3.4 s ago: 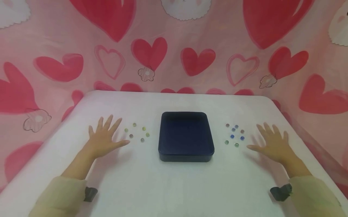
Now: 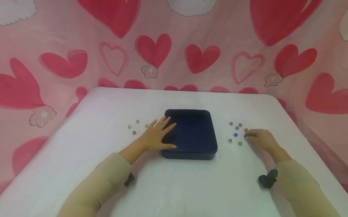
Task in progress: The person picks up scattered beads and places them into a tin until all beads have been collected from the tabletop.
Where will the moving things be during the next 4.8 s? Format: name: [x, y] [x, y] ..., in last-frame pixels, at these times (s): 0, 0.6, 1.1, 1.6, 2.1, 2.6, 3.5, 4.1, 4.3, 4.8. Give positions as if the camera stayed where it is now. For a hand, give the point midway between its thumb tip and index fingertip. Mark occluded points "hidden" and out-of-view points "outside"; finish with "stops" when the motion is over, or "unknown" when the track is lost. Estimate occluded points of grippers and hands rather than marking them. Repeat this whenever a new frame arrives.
dark blue glass bead: [245, 137] [245, 137] [246, 136] [243, 135] [233, 132] [221, 129] [203, 130] [195, 130] [192, 130] [188, 131]
right hand: [247, 135] [247, 136] [248, 137] [246, 135] [235, 133] [223, 129] [204, 131] [195, 131] [192, 131] [188, 131]

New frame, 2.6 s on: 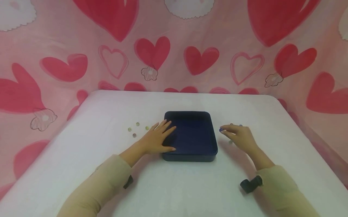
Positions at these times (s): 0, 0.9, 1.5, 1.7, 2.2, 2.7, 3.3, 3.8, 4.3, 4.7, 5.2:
dark blue glass bead: [221, 130] [203, 132] [194, 132] [192, 131] [188, 132] [187, 134] [187, 138] stops
right hand: [222, 130] [203, 132] [195, 133] [192, 132] [187, 133] [186, 135] [187, 139] stops

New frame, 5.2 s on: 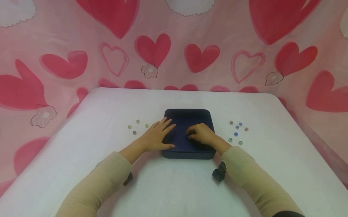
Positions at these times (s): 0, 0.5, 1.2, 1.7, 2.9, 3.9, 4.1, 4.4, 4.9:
right hand: [187, 137] [188, 134] [195, 132] [201, 129] [228, 126] [247, 127] [248, 127] stops

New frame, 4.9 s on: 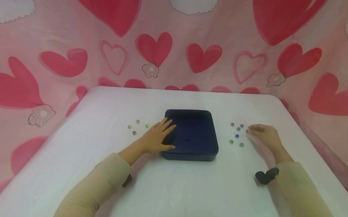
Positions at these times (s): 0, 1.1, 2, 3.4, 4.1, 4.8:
reddish-brown glass bead: [247, 131] [247, 131] [248, 130] [228, 125] [212, 125] [203, 125]
right hand: [252, 128] [250, 131] [252, 128] [231, 124] [213, 125] [203, 126]

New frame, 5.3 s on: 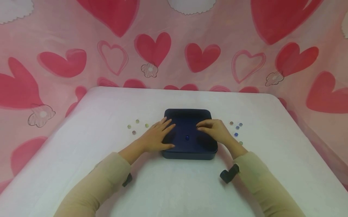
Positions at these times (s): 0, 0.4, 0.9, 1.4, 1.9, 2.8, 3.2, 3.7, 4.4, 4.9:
reddish-brown glass bead: [197, 127] [194, 130] [191, 132] [191, 134] [192, 135] [192, 138] stops
right hand: [197, 128] [194, 130] [191, 133] [191, 135] [191, 137] [191, 139] [191, 135] [194, 128] [208, 124] [219, 124]

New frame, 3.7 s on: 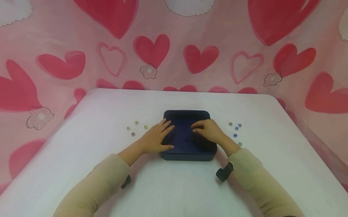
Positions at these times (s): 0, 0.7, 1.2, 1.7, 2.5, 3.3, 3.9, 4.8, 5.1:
green glass bead: [240, 144] [240, 144] [240, 144] [240, 144] [240, 144] [240, 144] [239, 143] [238, 139] [235, 137]
right hand: [193, 129] [207, 125] [218, 125] [230, 128] [242, 136] [242, 142] [242, 144] [239, 139] [235, 136]

